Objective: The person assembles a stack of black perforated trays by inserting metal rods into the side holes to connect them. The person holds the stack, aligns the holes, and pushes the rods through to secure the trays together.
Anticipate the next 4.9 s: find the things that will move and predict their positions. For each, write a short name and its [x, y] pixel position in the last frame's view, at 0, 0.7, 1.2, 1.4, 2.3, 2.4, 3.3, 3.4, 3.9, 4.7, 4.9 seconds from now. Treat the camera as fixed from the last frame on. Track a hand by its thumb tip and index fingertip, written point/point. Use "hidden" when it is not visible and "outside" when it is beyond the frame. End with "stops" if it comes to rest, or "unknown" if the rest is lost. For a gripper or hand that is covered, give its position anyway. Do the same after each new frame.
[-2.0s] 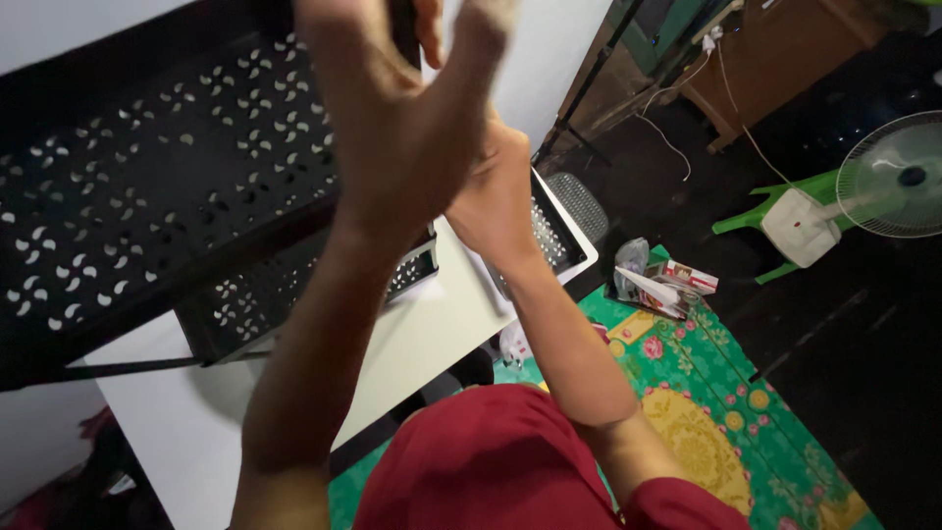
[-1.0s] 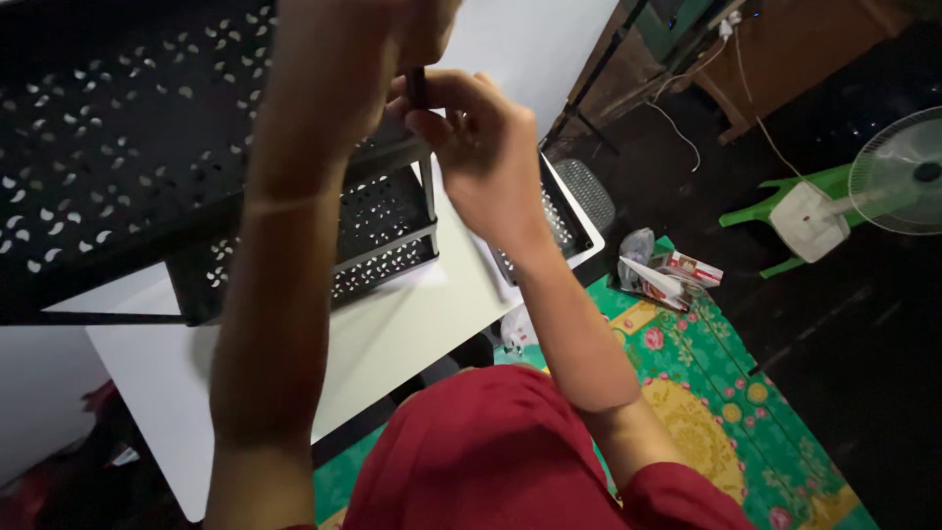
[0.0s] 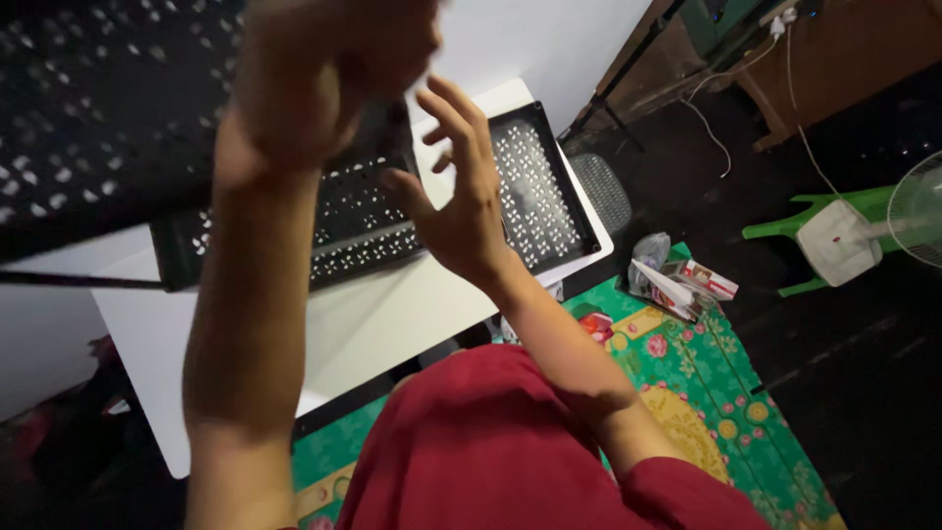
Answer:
black perforated tray rack: [177, 140] [338, 151] [387, 132] [363, 136] outside outside [32, 213] [70, 201] [92, 196] [74, 236] [59, 258]
black metal rod: hidden [516, 210] [514, 176] [500, 179] [157, 180] [41, 157] [8, 196] [39, 195] [116, 174] [39, 125] [82, 124]
left hand: outside/[394, 56] [279, 236]/[252, 222] [363, 130]/[334, 138] [372, 98]/[347, 104] [89, 292]/outside [114, 265]/[1, 218] outside outside [80, 52]/[139, 64] [113, 135]/[59, 146] [97, 157]/[54, 140]
right hand: [402, 174]/[435, 106] [509, 235]/[518, 229] [510, 231]/[512, 223] [503, 243]/[502, 236] [156, 213]/[137, 206] [53, 210]/[13, 199] [89, 212]/[25, 185] [116, 203]/[48, 175] [126, 206]/[96, 187] [120, 119]/[83, 102] [101, 112]/[72, 95]

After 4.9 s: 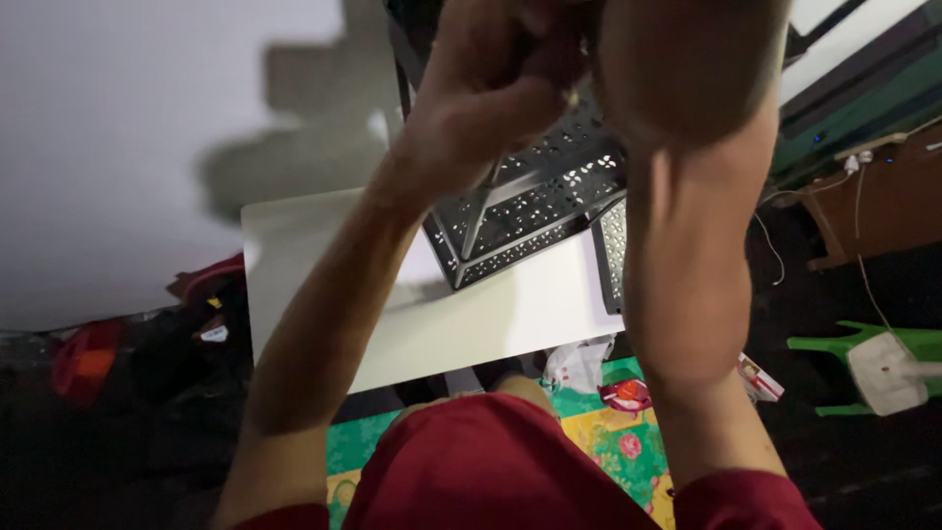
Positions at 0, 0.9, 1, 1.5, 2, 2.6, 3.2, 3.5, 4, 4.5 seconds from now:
black perforated tray rack: [567, 147] [541, 184] [540, 177] [550, 159] [541, 136] [552, 117] [590, 102] [560, 110] [617, 88] [686, 107]
black metal rod: [567, 52] [532, 108] [547, 87] [530, 70] [512, 105] [488, 149] [532, 11] [519, 33] [541, 42] outside
left hand: [553, 82]/[548, 57] [546, 151]/[524, 150] [558, 149]/[538, 146] [532, 124]/[545, 88] [508, 130]/[529, 116] [511, 209]/[494, 154] [526, 177]/[502, 148] [530, 181]/[494, 159] [538, 170]/[527, 147] [508, 74]/[493, 47]
right hand: [582, 47]/[571, 27] [639, 16]/[617, 32] [644, 9]/[619, 30] outside/[616, 25] [594, 27]/[576, 80] [689, 17]/[620, 107] [479, 6]/[485, 93] outside/[512, 68] [554, 17]/[493, 76] [484, 106]/[491, 72]

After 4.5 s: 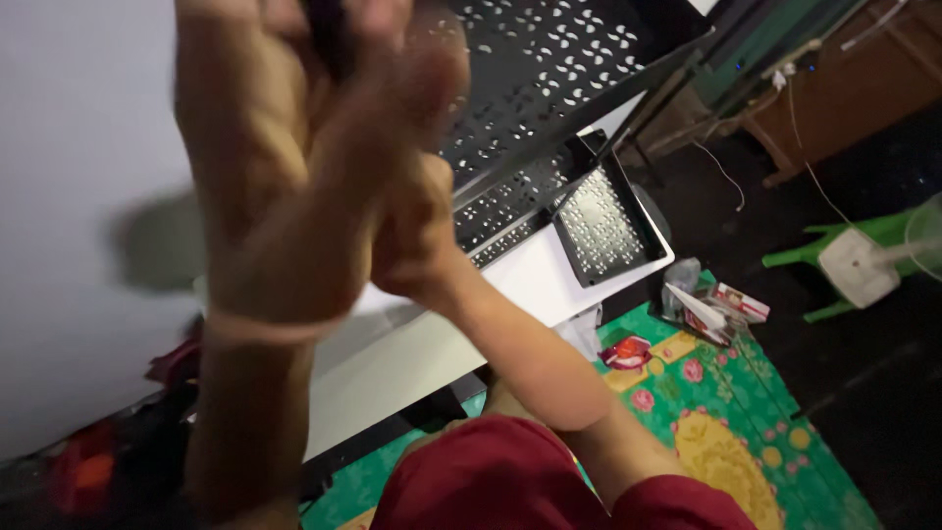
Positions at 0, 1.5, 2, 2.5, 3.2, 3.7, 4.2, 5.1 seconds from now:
black perforated tray rack: [515, 118] [477, 129] [477, 125] [496, 125] [459, 143] [448, 129] [467, 133] [468, 154]
black metal rod: [331, 37] [292, 162] [212, 84] [256, 122] [369, 160] [379, 159] [392, 76] [371, 132]
left hand: [354, 121]/[331, 99] [219, 26]/[224, 80] [318, 77]/[285, 131] [342, 139]/[312, 155] [433, 232]/[397, 222] [462, 233]/[409, 232] [439, 242]/[404, 240] [412, 212]/[391, 179]
right hand: [345, 154]/[345, 117] [319, 216]/[358, 216] [326, 232]/[350, 218] [357, 211]/[352, 189] outside/[407, 60] outside/[365, 59] [453, 88]/[412, 183] [343, 191]/[340, 194]

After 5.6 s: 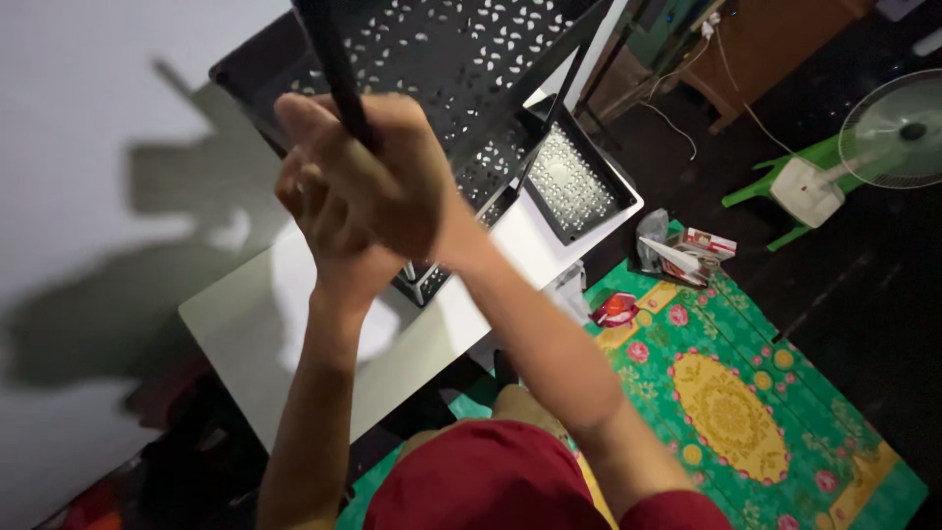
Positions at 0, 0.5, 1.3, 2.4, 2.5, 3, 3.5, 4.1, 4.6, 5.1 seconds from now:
black perforated tray rack: [449, 96] [479, 93] [431, 82] [485, 121] [485, 121] [485, 78] [434, 123] [455, 143] [469, 140] [435, 127]
black metal rod: [339, 81] [368, 55] [313, 75] [319, 202] [320, 192] [314, 144] [234, 179] [250, 200] [272, 198] [239, 178]
left hand: [410, 169]/[371, 133] [436, 203]/[413, 186] [379, 252]/[275, 188] [256, 116]/[247, 139] [284, 101]/[284, 139] [264, 45]/[271, 126] [294, 118]/[287, 174] [289, 166]/[290, 211] [314, 165]/[304, 185] [311, 182]/[261, 157]
right hand: [297, 103]/[311, 170] [347, 82]/[331, 98] [284, 155]/[338, 195] [307, 261]/[361, 260] [285, 229]/[306, 235] [394, 215]/[373, 171] [402, 181]/[393, 123] [398, 184]/[396, 121] [400, 177]/[403, 112] [394, 185]/[396, 114]

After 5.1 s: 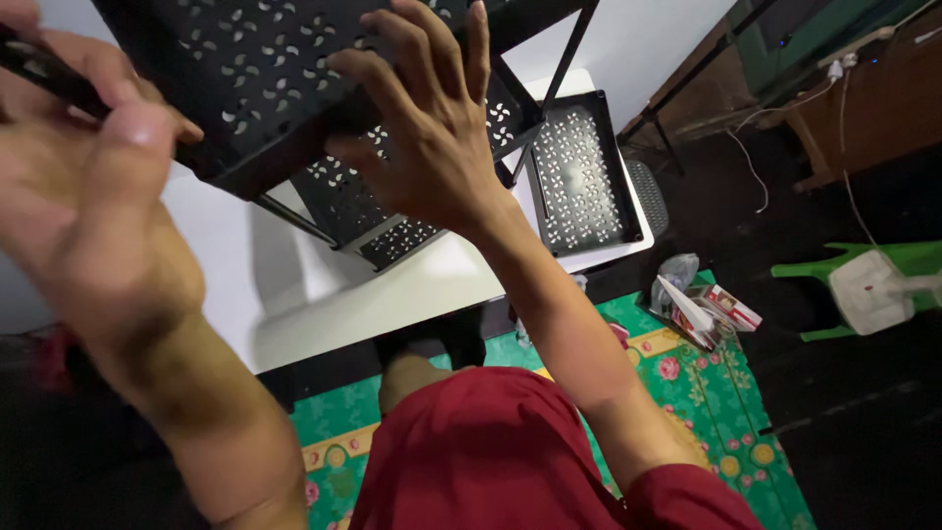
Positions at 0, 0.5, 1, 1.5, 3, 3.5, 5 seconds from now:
black perforated tray rack: [339, 96] [323, 53] [307, 13] [335, 44] [261, 26] outside [272, 27]
black metal rod: [66, 81] [33, 50] [68, 50] [206, 81] [8, 1] [14, 42] outside
left hand: [175, 112]/[112, 65] [159, 80]/[128, 62] [228, 128]/[184, 149] outside outside/[75, 43] [79, 29]/[75, 88] [420, 167]/[408, 145]
right hand: [336, 143]/[342, 64] [345, 151]/[350, 61] [332, 143]/[366, 60] [374, 144]/[429, 93] [353, 145]/[338, 52] [379, 101]/[358, 14] outside/[343, 3]

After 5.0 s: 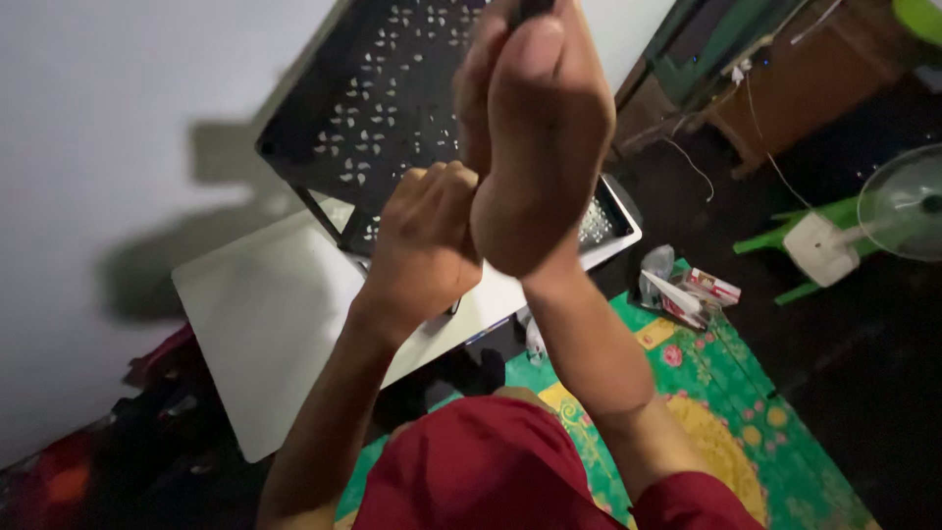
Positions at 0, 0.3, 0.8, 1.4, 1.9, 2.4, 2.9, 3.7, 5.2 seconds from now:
black perforated tray rack: [390, 125] [398, 135] [415, 138] [391, 179] [449, 176] [426, 170] [395, 143] [352, 123] [408, 151]
black metal rod: [527, 22] [534, 90] [557, 85] [508, 118] [553, 100] [571, 47] [553, 41] outside outside
left hand: [486, 212]/[479, 196] [508, 221]/[492, 205] [510, 235]/[503, 224] [508, 196]/[508, 192] [500, 233]/[469, 208] [505, 196]/[481, 217] [493, 217]/[453, 207] outside outside
right hand: [551, 27]/[477, 103] [607, 49]/[512, 140] [567, 96]/[532, 153] [543, 103]/[493, 124] [558, 118]/[521, 123] [563, 68]/[537, 89] [510, 73]/[510, 123] [472, 117]/[482, 100] [511, 96]/[509, 102]

